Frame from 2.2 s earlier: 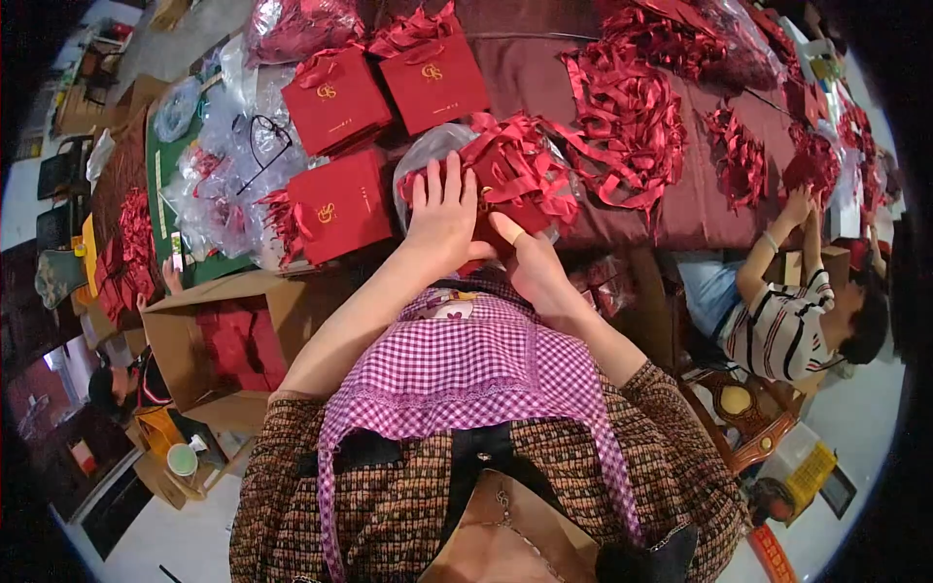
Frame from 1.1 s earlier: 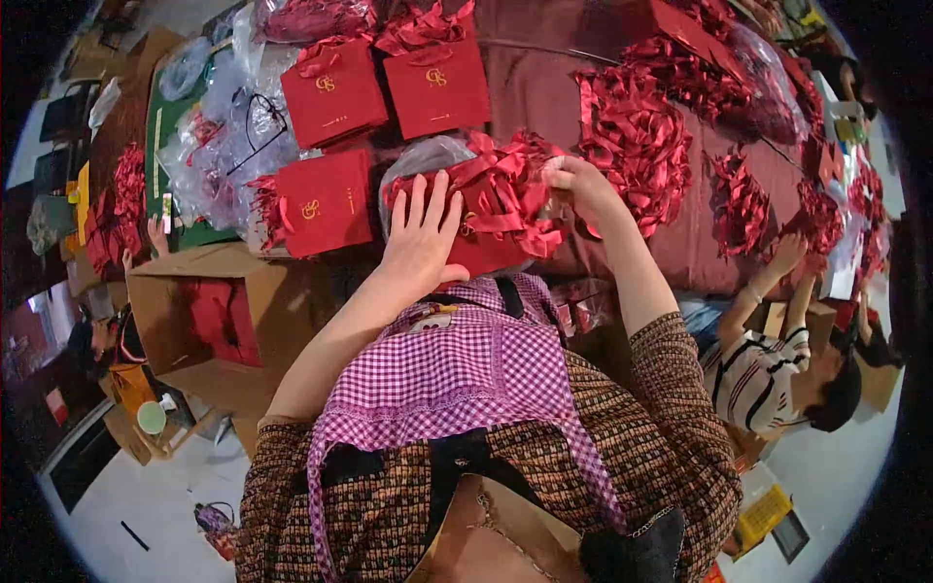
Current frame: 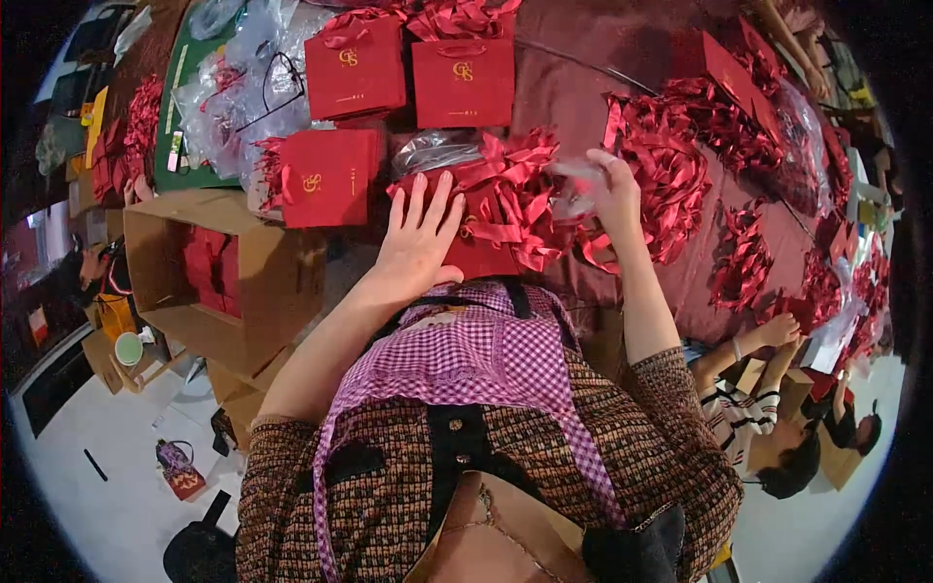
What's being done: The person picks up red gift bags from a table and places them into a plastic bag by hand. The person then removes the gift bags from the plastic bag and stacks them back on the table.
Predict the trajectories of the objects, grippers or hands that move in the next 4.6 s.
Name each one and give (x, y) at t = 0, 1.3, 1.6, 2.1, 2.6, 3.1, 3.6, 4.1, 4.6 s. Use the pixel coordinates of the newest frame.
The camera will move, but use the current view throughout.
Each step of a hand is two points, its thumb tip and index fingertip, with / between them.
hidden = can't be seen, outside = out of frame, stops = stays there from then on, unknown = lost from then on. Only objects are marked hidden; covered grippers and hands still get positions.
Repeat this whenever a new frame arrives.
clear plastic bag: (481, 163) (471, 141) (484, 138) (500, 146) (526, 199) (480, 215) (465, 187) (481, 184) (449, 197)
left hand: (458, 278)/(460, 198) (461, 269)/(465, 192) (462, 269)/(468, 189) (458, 266)/(463, 186) (462, 265)/(464, 185) (467, 263)/(469, 185) (440, 219)/(437, 185) (419, 208)/(417, 215) (377, 205)/(358, 189)
right hand: (596, 179)/(593, 152) (543, 122)/(532, 95) (488, 213)/(460, 163) (540, 159)/(536, 147) (573, 304)/(581, 289) (533, 276)/(526, 253) (482, 198)/(470, 166) (487, 195)/(473, 168) (481, 201)/(469, 171)

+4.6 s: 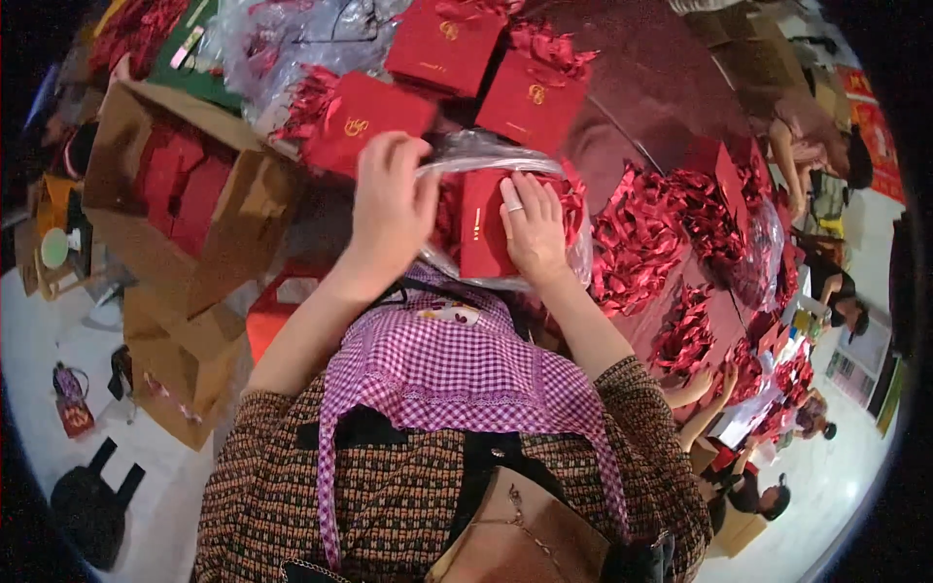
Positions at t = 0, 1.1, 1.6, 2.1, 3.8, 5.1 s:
clear plastic bag: (503, 197) (488, 210) stops
stack of red gift bags: (534, 99) (534, 99) (513, 101) (525, 83) (517, 93) (662, 129)
left hand: (440, 177)/(433, 154) (491, 254)/(499, 187) (491, 257)/(499, 186) (488, 259)/(501, 188) (488, 260)/(498, 191) (482, 257)/(488, 183)
right hand: (504, 211)/(508, 181) (567, 125)/(582, 105) (540, 103)/(566, 108) (560, 80)/(573, 89) (552, 84)/(554, 77) (670, 152)/(687, 136)

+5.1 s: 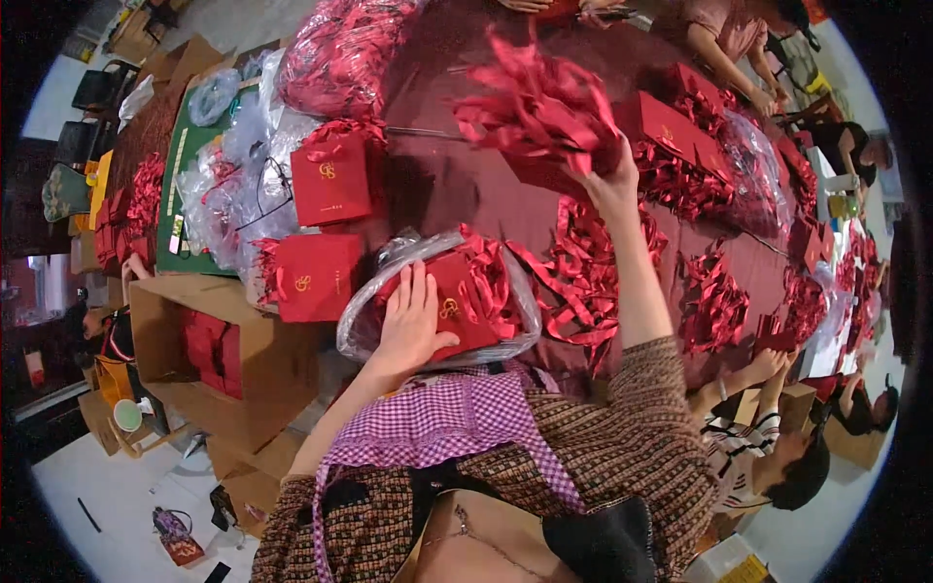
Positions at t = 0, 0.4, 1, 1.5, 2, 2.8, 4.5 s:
stack of red gift bags: (551, 134) (548, 179) (579, 169) (551, 178) (524, 200) (591, 189) (546, 179)
right hand: (568, 154)/(583, 122) (570, 199)/(568, 182) (611, 158)/(602, 156) (557, 175)/(574, 151) (529, 202)/(543, 167) (595, 166)/(591, 164) (560, 209)/(573, 198)

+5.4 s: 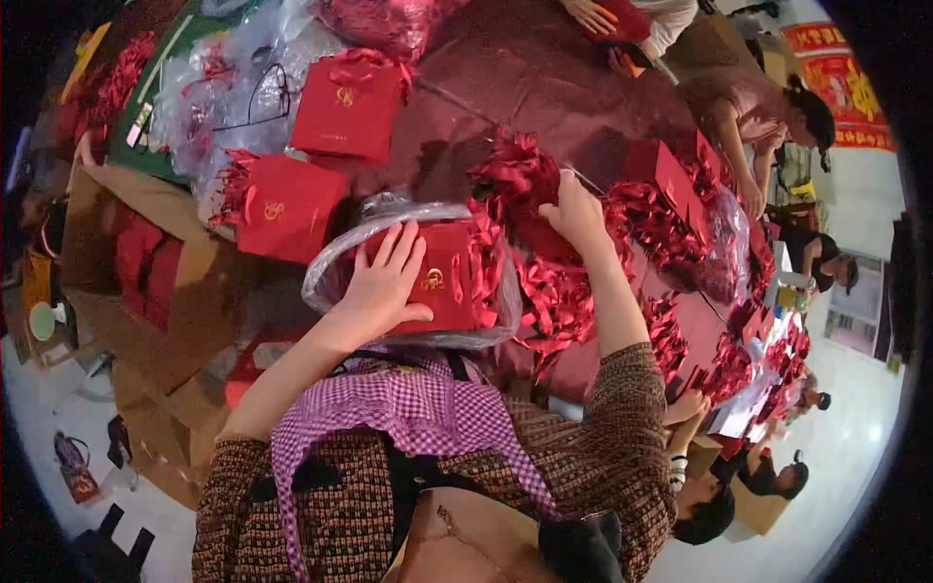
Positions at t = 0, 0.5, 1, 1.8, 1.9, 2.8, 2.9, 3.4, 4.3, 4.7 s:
stack of red gift bags: (532, 200) (535, 214) (530, 211) (516, 200) (519, 198) (589, 205) (597, 203) (543, 183) (625, 215) (429, 310)
right hand: (546, 203)/(562, 174) (535, 219)/(568, 175) (526, 211)/(564, 179) (510, 204)/(545, 185) (513, 208)/(544, 184) (618, 207)/(601, 203) (623, 202)/(612, 199) (567, 221)/(568, 205) (654, 221)/(636, 204) (493, 285)/(454, 216)

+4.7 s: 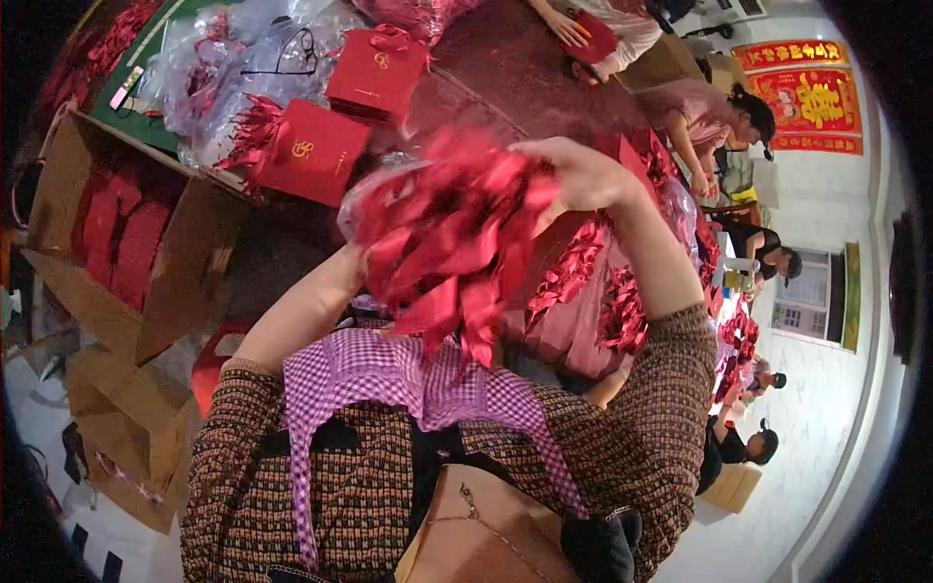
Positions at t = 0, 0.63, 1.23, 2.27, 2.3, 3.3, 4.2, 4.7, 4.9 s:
clear plastic bag: (364, 201) (364, 201) (364, 201) (436, 169) (435, 168) (425, 174) (406, 194) (398, 200) (398, 200)
left hand: (456, 244)/(462, 184) (425, 222)/(426, 190) (393, 199)/(397, 179) (448, 284)/(464, 224) (448, 285)/(464, 225) (454, 289)/(467, 232) (458, 289)/(472, 234) stops
right hand: (535, 204)/(507, 147) (483, 223)/(467, 213) (466, 221)/(422, 181) (452, 167)/(438, 170) (454, 165)/(440, 168) (482, 180)/(477, 172) (463, 185)/(461, 181) (503, 161)/(492, 157) (486, 180)/(473, 173)

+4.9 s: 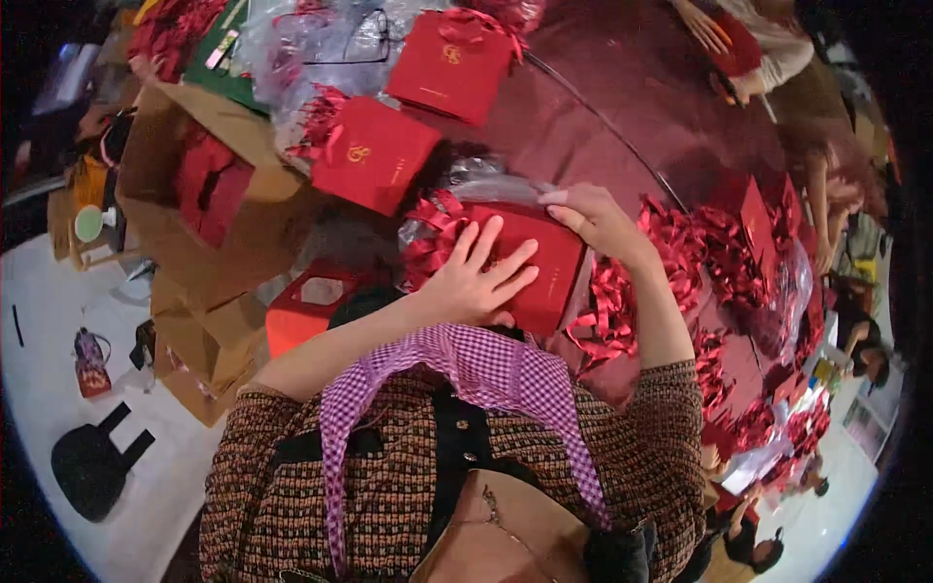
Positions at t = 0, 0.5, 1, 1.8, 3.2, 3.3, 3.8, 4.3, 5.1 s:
stack of red gift bags: (367, 154) (367, 154) (367, 154) (371, 157) (388, 152) (383, 153) (359, 157) (391, 109) (611, 160)
left hand: (505, 325)/(531, 271) (517, 322)/(539, 267) (520, 318)/(542, 261) (531, 321)/(552, 264) (533, 322)/(552, 265) (533, 323)/(553, 266) (531, 324)/(550, 267) (521, 322)/(544, 265) (501, 321)/(526, 267)
right hand: (560, 217)/(549, 202) (622, 209)/(621, 199) (512, 104)/(519, 83) (382, 138)/(393, 95) (412, 134)/(425, 132) (409, 135)/(419, 131) (387, 138)/(393, 130) (457, 108)/(491, 66) (621, 191)/(650, 173)

